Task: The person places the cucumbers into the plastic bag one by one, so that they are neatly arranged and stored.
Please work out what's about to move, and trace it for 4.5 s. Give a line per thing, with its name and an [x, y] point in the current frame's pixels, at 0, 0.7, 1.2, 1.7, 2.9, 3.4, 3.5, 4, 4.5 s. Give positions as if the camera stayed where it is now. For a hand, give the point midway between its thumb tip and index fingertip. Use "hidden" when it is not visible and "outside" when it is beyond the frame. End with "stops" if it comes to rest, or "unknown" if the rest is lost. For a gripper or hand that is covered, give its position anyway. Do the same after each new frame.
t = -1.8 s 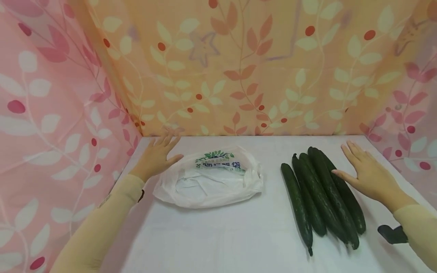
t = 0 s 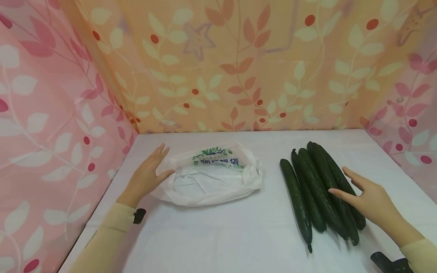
long green cucumber: [333, 190] [333, 190] [333, 190] [333, 190] [332, 190] [333, 189] [334, 188] [334, 181] [331, 170]
right hand: [339, 180] [336, 184] [336, 184] [332, 183] [327, 177] [331, 174] [333, 174] [334, 167] [326, 157]

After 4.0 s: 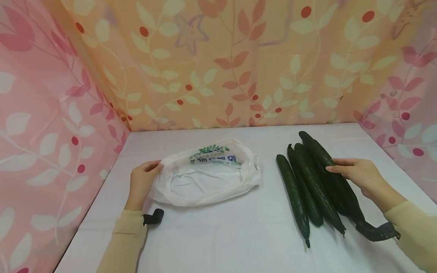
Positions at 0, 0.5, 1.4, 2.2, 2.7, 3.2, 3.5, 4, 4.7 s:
long green cucumber: [332, 176] [329, 166] [301, 153] [267, 151] [246, 153] [232, 155] [226, 157] [212, 163] [206, 167]
right hand: [332, 163] [324, 153] [290, 145] [258, 149] [240, 152] [227, 155] [218, 158] [202, 166] [196, 170]

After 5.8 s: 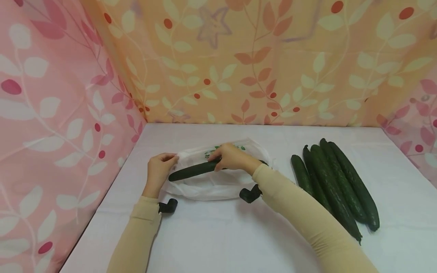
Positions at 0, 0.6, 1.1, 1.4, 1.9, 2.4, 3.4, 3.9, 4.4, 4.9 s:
right hand: [210, 167] [212, 168] [213, 168] [214, 167] [215, 169] [215, 172] [257, 162] [283, 163] [308, 162] [324, 166]

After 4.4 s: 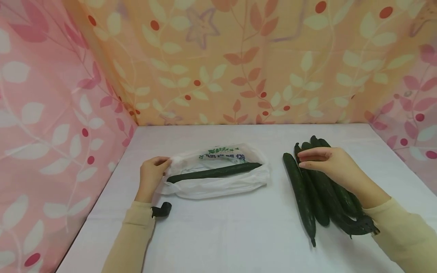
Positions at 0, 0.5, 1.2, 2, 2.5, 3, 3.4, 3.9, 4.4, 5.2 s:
long green cucumber: [324, 187] [324, 187] [324, 187] [325, 187] [325, 185] [321, 180] [304, 169] [279, 162] [258, 158] [227, 155]
right hand: [299, 159] [315, 163] [319, 171] [317, 176] [319, 175] [315, 166] [297, 157] [271, 152] [251, 151] [217, 153]

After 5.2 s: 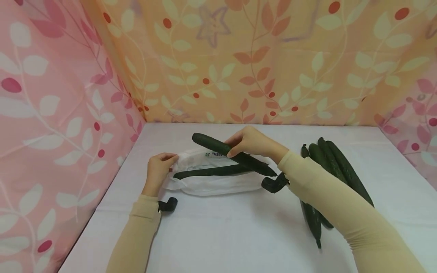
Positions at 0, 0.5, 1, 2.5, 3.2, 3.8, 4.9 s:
long green cucumber: [234, 153] [222, 155] [219, 156] [216, 162] stops
right hand: [224, 151] [212, 154] [210, 155] [208, 163] [227, 154] [275, 150] [344, 160]

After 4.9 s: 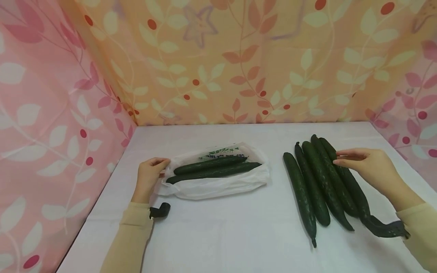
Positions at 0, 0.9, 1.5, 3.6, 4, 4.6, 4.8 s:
long green cucumber: [348, 177] [348, 177] [348, 177] hidden hidden [310, 156] [300, 155]
right hand: [336, 157] [350, 165] [345, 165] unknown

